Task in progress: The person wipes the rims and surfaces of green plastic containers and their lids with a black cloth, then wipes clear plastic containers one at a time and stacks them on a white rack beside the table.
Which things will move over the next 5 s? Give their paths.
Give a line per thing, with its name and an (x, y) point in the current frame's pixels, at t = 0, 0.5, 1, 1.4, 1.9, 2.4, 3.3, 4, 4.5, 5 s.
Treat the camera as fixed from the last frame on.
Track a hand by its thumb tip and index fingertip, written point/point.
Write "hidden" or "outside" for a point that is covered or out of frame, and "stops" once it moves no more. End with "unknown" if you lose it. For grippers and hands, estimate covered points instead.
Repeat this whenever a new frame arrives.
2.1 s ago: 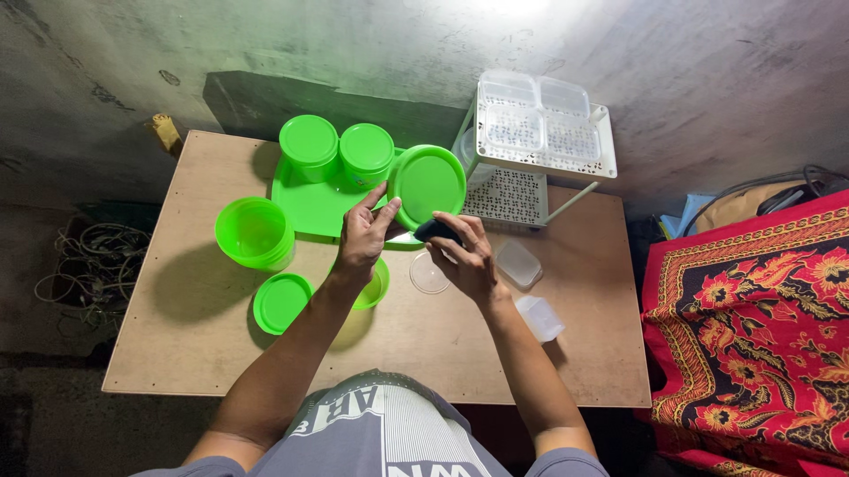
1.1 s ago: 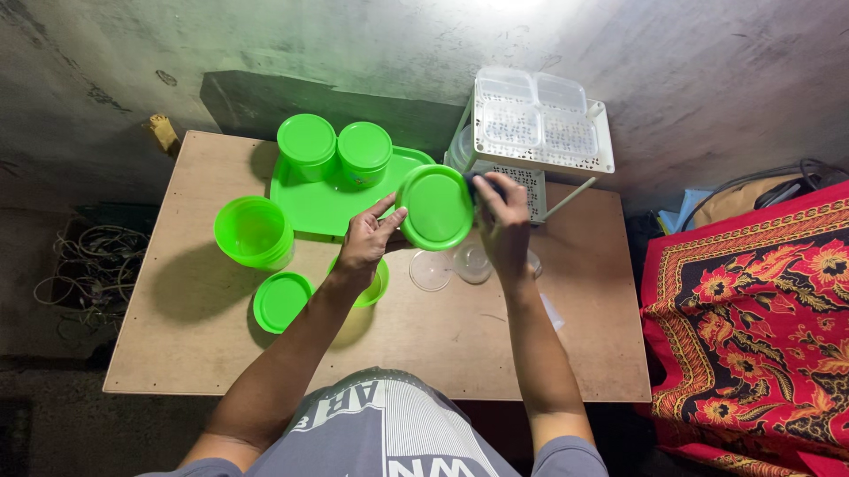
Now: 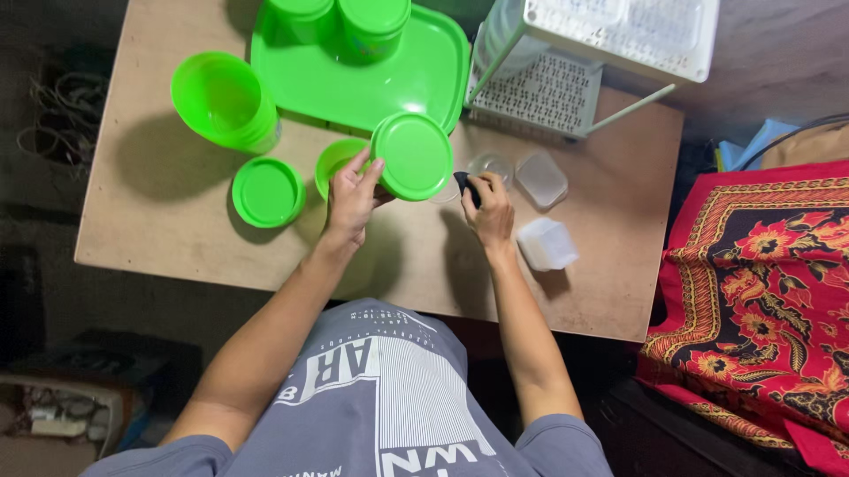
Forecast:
round green lid: (411, 156) (401, 160) (365, 164) (364, 177) (369, 176) (422, 148) (444, 170) (475, 172) (469, 178) (487, 181)
green plastic container with label: (340, 168) (340, 168) (364, 197) (365, 193) (369, 189) (380, 144) (406, 164) (428, 163) (423, 170) (437, 171)
black cloth: (466, 186) (450, 209) (464, 225) stops
left hand: (380, 164)/(374, 146) (369, 165)/(374, 148) (333, 169)/(322, 151) (338, 184)/(326, 167) (345, 182)/(333, 165) (330, 117)/(357, 107) (377, 125)/(391, 112) (404, 150)/(384, 95) (396, 139)/(395, 105) (418, 166)/(398, 100)
right hand: (467, 188)/(472, 176) (454, 191)/(456, 177) (388, 163)/(395, 146) (383, 173)/(395, 158) (392, 171)/(400, 157) (443, 145)/(434, 128) (424, 222)/(467, 118) (462, 197)/(490, 126) (424, 227)/(502, 127) (487, 187)/(515, 119)

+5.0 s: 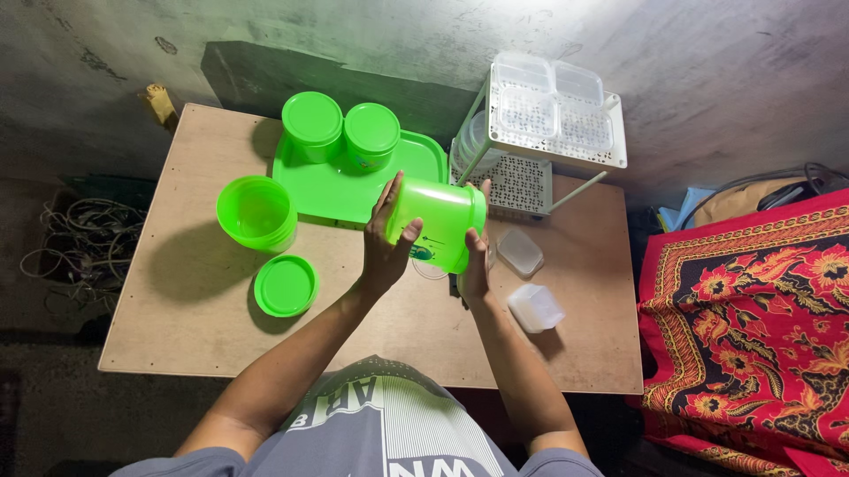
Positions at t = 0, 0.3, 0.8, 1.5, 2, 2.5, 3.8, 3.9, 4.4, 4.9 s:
round green lid: (474, 228) (461, 224) (475, 220) (459, 224) (455, 225) (452, 217) (414, 164) (415, 162) (418, 146) (425, 140)
green plastic container with label: (434, 224) (425, 221) (438, 219) (425, 225) (422, 224) (418, 220) (412, 186) (413, 184) (416, 165) (422, 160)
left hand: (420, 220)/(401, 175) (404, 191)/(412, 183) (422, 203)/(400, 170) (400, 198)/(409, 193) (396, 196)/(410, 196) (394, 194)/(403, 191) (399, 178)/(386, 166) (399, 173)/(385, 161) (395, 187)/(404, 158) (407, 189)/(411, 155)
right hand: (473, 230)/(489, 184) (454, 264)/(491, 179) (480, 216)/(485, 178) (436, 254)/(471, 181) (436, 260)/(470, 183) (430, 244)/(462, 173) (430, 176)/(439, 168) (427, 180)/(441, 166) (423, 199)/(425, 162) (428, 200)/(432, 161)

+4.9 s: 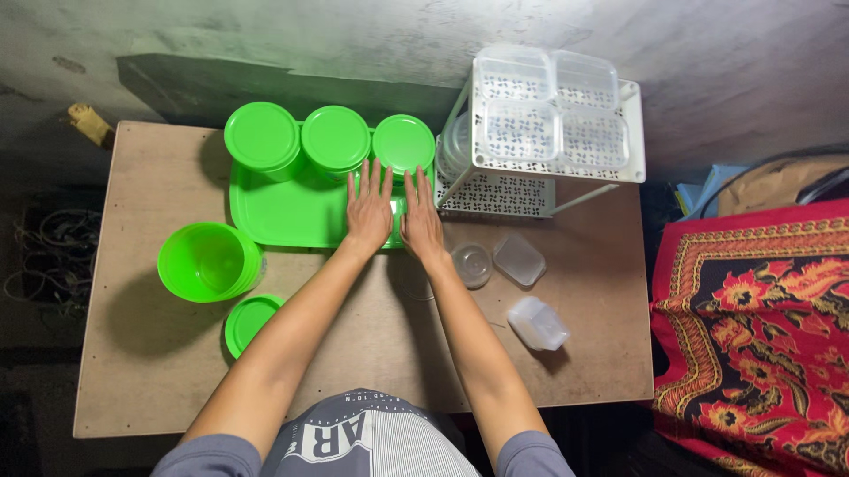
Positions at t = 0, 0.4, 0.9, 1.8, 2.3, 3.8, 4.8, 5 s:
black cloth: (448, 302) (448, 302) (448, 302) (448, 302) (452, 309) (459, 287) (419, 303) (443, 282)
clear square plastic container: (539, 325) (539, 325) (523, 312) (535, 303) (440, 283) (417, 291) stops
left hand: (386, 203)/(387, 165) (451, 284)/(455, 242) (502, 337)/(508, 301) (515, 296)/(520, 298) (439, 295)/(443, 300) (393, 310)/(397, 295) (393, 315)/(401, 301) (396, 319)/(404, 310)
right hand: (410, 216)/(411, 172) (488, 285)/(496, 264) (520, 326)/(551, 302) (541, 333)/(580, 306) (469, 311)/(482, 281) (460, 319)/(462, 300) (422, 346)/(406, 337) (445, 320)/(439, 302)

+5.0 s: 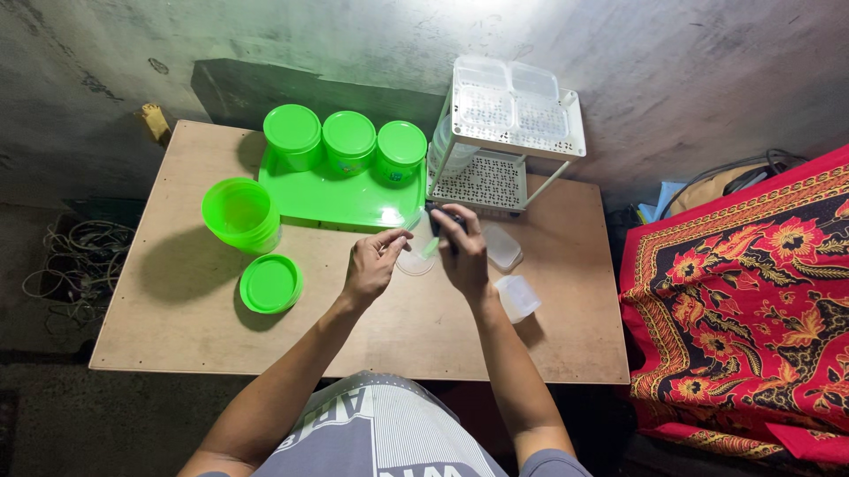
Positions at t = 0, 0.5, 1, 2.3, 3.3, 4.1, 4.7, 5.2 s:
black cloth: (442, 223) (415, 245) (470, 211) (435, 232) (443, 223) (440, 218) (422, 242) (443, 219)
right hand: (443, 232)/(438, 211) (423, 262)/(416, 245) (472, 220)/(473, 201) (439, 248)/(429, 231) (443, 229)/(443, 215) (446, 233)/(436, 217) (427, 256)/(415, 243) (451, 234)/(439, 218)

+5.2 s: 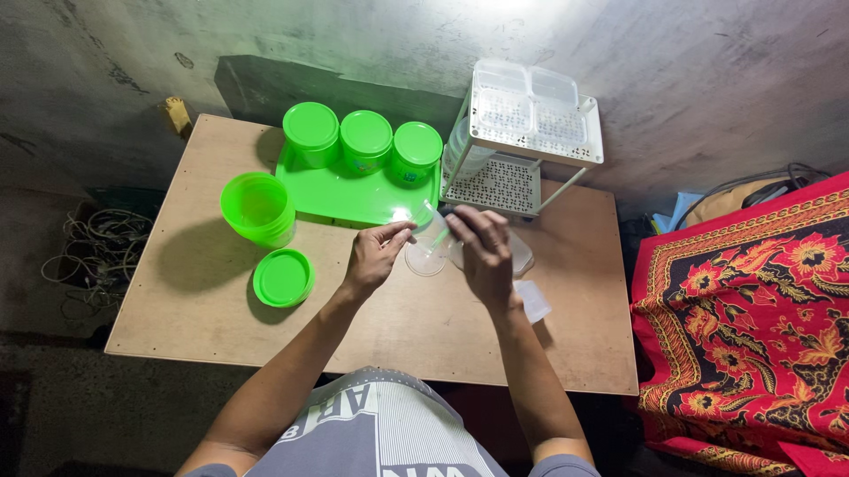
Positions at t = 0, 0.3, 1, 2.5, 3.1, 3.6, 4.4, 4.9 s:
black cloth: (454, 219) (432, 237) (426, 237) (470, 207) (447, 208) (434, 237) (424, 247) (482, 208)
right hand: (461, 234)/(449, 218) (433, 255)/(424, 235) (435, 249)/(434, 232) (473, 215)/(476, 196) (460, 214)/(454, 195) (430, 250)/(415, 234) (425, 259)/(408, 243) (484, 208)/(481, 190)

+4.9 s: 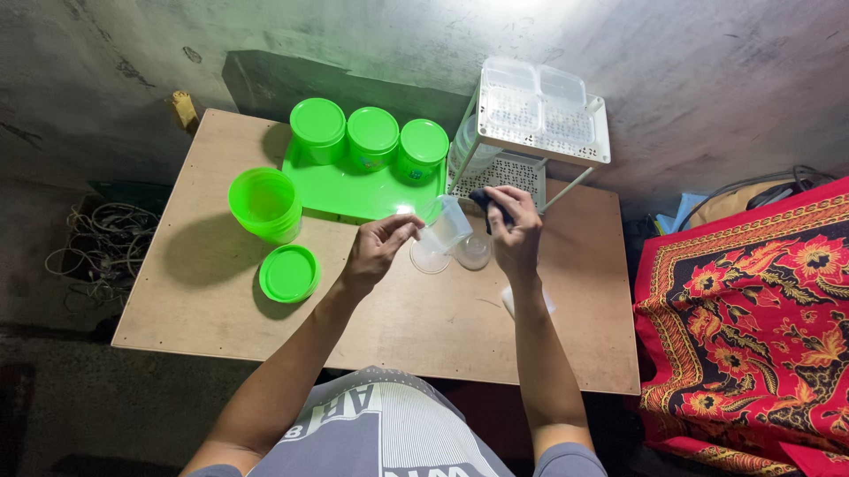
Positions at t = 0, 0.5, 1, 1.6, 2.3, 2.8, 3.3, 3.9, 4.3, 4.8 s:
black cloth: (488, 205) (451, 213) (452, 211) (461, 218) (450, 212) (436, 212) (463, 209) (437, 208) (470, 204) (451, 210)
clear square plastic container: (446, 224) (425, 216) (418, 219) (415, 219) (415, 217) (411, 213) (411, 207) (414, 217) stops
left hand: (413, 227)/(423, 225) (393, 222)/(400, 214) (383, 217)/(391, 216) (381, 215)/(386, 215) (380, 212)/(386, 209) (380, 210)/(387, 208) (373, 210)/(378, 211) (383, 213)/(390, 212) stops
right hand: (490, 206)/(488, 188) (452, 224)/(446, 207) (452, 222)/(456, 200) (464, 220)/(462, 196) (443, 234)/(446, 202) (431, 233)/(431, 208) (464, 221)/(464, 195) (434, 219)/(433, 204) (469, 206)/(473, 190) (453, 216)/(450, 204)

